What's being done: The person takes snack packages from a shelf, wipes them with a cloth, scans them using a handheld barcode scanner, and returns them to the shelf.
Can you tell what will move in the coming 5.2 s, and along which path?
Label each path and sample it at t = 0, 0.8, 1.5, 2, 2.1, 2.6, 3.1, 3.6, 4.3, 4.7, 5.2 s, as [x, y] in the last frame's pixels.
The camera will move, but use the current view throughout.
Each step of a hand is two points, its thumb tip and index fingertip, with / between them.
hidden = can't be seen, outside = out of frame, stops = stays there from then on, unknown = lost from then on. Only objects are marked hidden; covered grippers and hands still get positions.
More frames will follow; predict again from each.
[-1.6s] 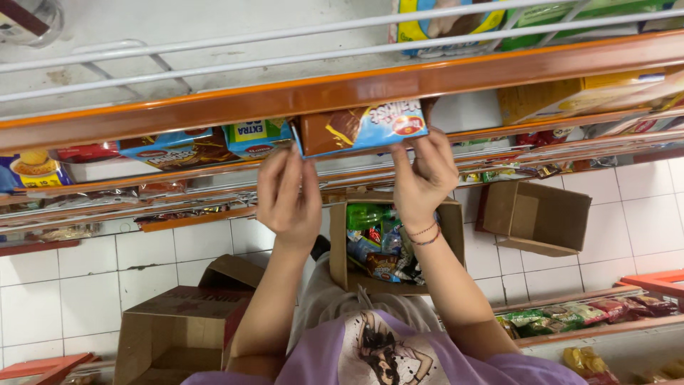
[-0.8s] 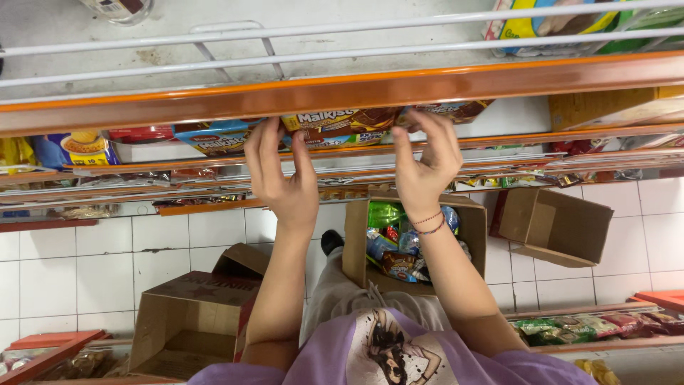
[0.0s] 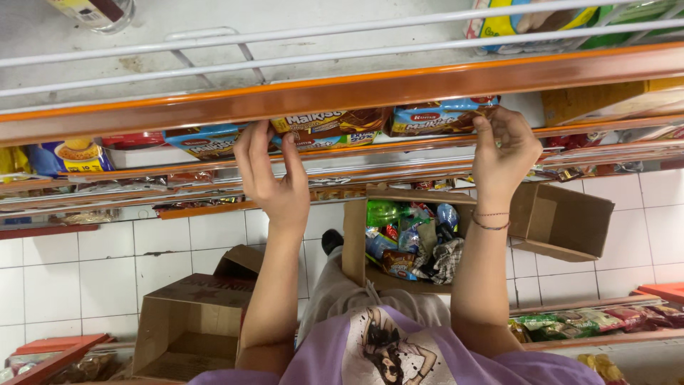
brown and blue Malkist cracker pack: [329, 121] [336, 108] stops
brown and blue Malkist cracker pack: [208, 141] [218, 135] [236, 132] [242, 141] stops
brown and blue Malkist cracker pack: [398, 264] [398, 264] [398, 264] [398, 264] [398, 264] [398, 264] [398, 264] [398, 264] [388, 260] [382, 258] [377, 256]
olive green cloth: [426, 237] [426, 237] [426, 237] [426, 237] [426, 237] [426, 237] [427, 235] [428, 233] [423, 232] [380, 224] [339, 241]
left hand: [286, 135]/[265, 118] [197, 146]/[158, 125] [206, 141]/[182, 120] [360, 224]/[363, 214] [393, 242]/[398, 234] [429, 243]/[432, 234] [432, 235]/[436, 224] [431, 253]/[435, 231] [430, 240]/[436, 227] [381, 234]/[381, 217] [322, 235]/[344, 231]
right hand: [478, 117]/[488, 114] [471, 117]/[479, 112] [478, 115]/[486, 111] [540, 177]/[543, 164] [534, 202]/[535, 193] [475, 260]/[476, 253] [469, 269]/[470, 261] [458, 267]/[481, 252] [460, 267]/[472, 248] [402, 267]/[398, 251] [397, 263]/[396, 244]

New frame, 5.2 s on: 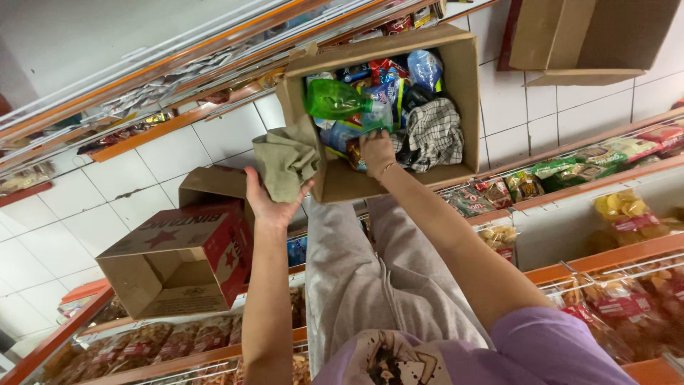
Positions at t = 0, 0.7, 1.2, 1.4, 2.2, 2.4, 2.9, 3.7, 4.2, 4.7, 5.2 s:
brown and blue Malkist cracker pack: [357, 156] [368, 165] [391, 172] [446, 162] [429, 222] [423, 226] [564, 161] [501, 208] [579, 177] [482, 205] [520, 160]
olive green cloth: [285, 163] [277, 160] [345, 135] [392, 183] [421, 169] [435, 184] [479, 275] [547, 172] [447, 234] [549, 202] [558, 227]
left hand: [247, 167]/[281, 152] [280, 168]/[272, 155] [368, 218]/[329, 155] [418, 288]/[380, 194] [395, 341]/[415, 203] [477, 335]/[462, 213] [462, 358]/[486, 310] [556, 309]/[596, 198] [444, 279]/[458, 246] [585, 358]/[569, 222] [567, 318]/[604, 270]
right hand: [374, 164]/[369, 139] [373, 174]/[375, 146] [402, 223]/[398, 162] [458, 207]/[446, 159] [537, 245]/[466, 174] [523, 356]/[562, 164] outside outside/[668, 204] outside [663, 293]/[538, 169] [672, 219]/[586, 132]

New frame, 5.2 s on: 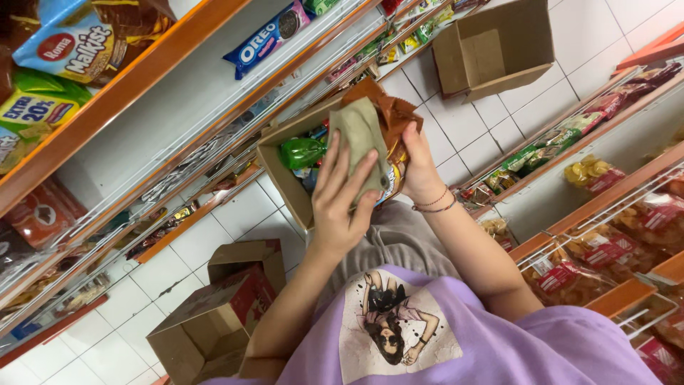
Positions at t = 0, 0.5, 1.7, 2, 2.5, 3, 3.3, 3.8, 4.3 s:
brown and blue Malkist cracker pack: [390, 137] [463, 117] [442, 161] [419, 180] [388, 177] [362, 156] [387, 148] [368, 188] [381, 158]
olive green cloth: [360, 144] [353, 149] [342, 133] stops
checkered cloth: [379, 159] [379, 159] [423, 156] [406, 138] [339, 154] [311, 152] [352, 194] [312, 150] [322, 155]
left hand: [378, 186]/[372, 152] [360, 155]/[358, 135] [410, 189]/[415, 144] [422, 174]/[414, 136] [352, 161]/[328, 118] [342, 158]/[315, 133] [371, 229]/[358, 200] [323, 190]/[325, 163] [351, 181]/[308, 141]
right hand: [413, 124]/[380, 102] [512, 102]/[480, 87] [458, 154]/[444, 142] [429, 151]/[403, 135] [426, 140]/[389, 129] [378, 158]/[383, 120] [399, 142]/[388, 118] [400, 152]/[372, 133] [372, 197]/[375, 141]

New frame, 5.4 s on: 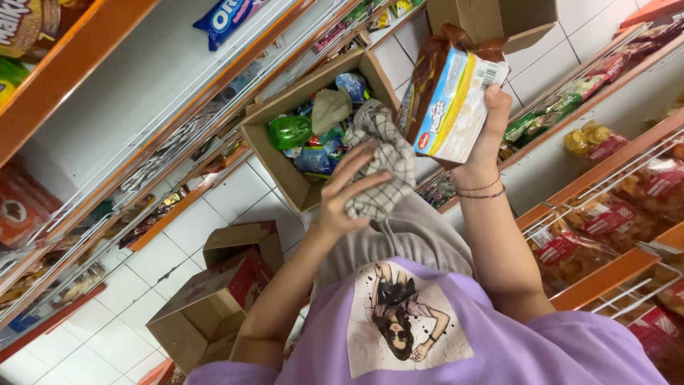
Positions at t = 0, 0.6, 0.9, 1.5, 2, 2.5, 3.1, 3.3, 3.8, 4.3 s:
brown and blue Malkist cracker pack: [454, 102] [458, 122] [454, 128] [448, 128] [408, 124] [409, 95] [419, 82] [439, 79] [436, 100] [321, 129]
checkered cloth: [379, 160] [334, 120] [328, 158] stops
black handheld barcode scanner: [379, 101] [379, 101] [376, 105] [378, 103] [360, 84] [347, 128] [342, 121] [343, 115] [360, 116] hidden
left hand: [385, 206]/[387, 172] [361, 137]/[356, 107] [378, 139]/[357, 124] [376, 134]/[377, 128] [355, 157]/[359, 107] [353, 185]/[350, 144] [353, 175]/[346, 147] [356, 150]/[333, 120] [377, 129]/[370, 119] [324, 136]/[266, 110]
right hand: [494, 87]/[459, 65] [493, 112]/[462, 105] [466, 133]/[463, 114] [465, 130]/[469, 109] [440, 123]/[434, 94] [432, 107]/[440, 65] [438, 99]/[460, 56] [432, 114]/[473, 69] [432, 144]/[442, 120] [329, 206]/[322, 179]

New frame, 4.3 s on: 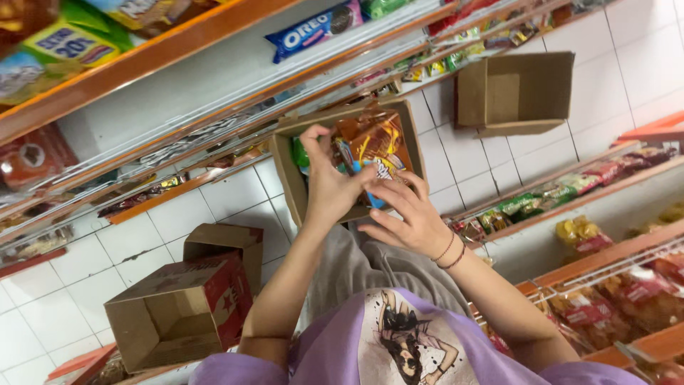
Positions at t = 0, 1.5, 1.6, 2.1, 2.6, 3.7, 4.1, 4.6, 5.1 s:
brown and blue Malkist cracker pack: [376, 155] outside outside outside outside outside outside stops
checkered cloth: [344, 178] [344, 178] [344, 178] [344, 178] [344, 178] [344, 178] [344, 178] [353, 184] [363, 181]
left hand: [375, 161]/[330, 126] outside outside outside outside outside [230, 178]/[217, 158] [353, 188]/[337, 166] [357, 192]/[353, 181]
right hand: [362, 225]/[373, 200] outside outside outside outside [132, 24]/outside [307, 95]/[306, 84] [382, 156]/[380, 152] [380, 180]/[385, 163]

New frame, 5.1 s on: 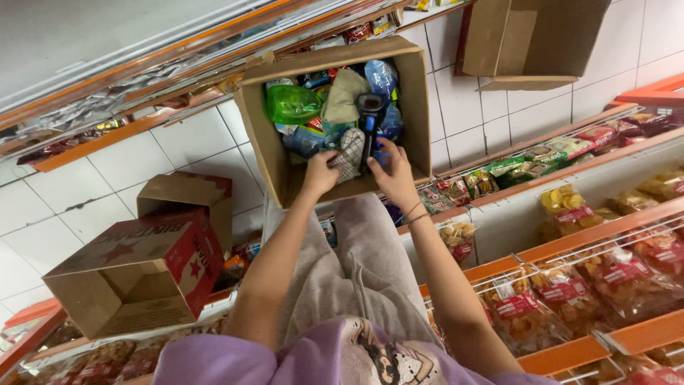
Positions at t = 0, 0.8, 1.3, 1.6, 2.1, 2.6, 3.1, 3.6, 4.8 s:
checkered cloth: [349, 153] [364, 157] [354, 157] [355, 164] [338, 196] stops
white and blue Malkist cracker pack: hidden hidden [291, 134] [296, 145] [318, 171] [300, 193] [185, 226] outside outside
left hand: [341, 165]/[338, 151] [293, 124]/[291, 126] [294, 127]/[291, 127] [299, 148]/[294, 148] [309, 206]/[296, 185] [267, 252]/[238, 213] [215, 257]/[132, 169] [71, 122]/outside [2, 10]/outside
right hand: [371, 160]/[380, 140] [371, 152]/[380, 132] [376, 151]/[393, 130] [375, 149]/[390, 123] [368, 129]/[362, 128] [341, 171]/[327, 147] [199, 280]/[189, 116] [285, 74]/[306, 15] outside

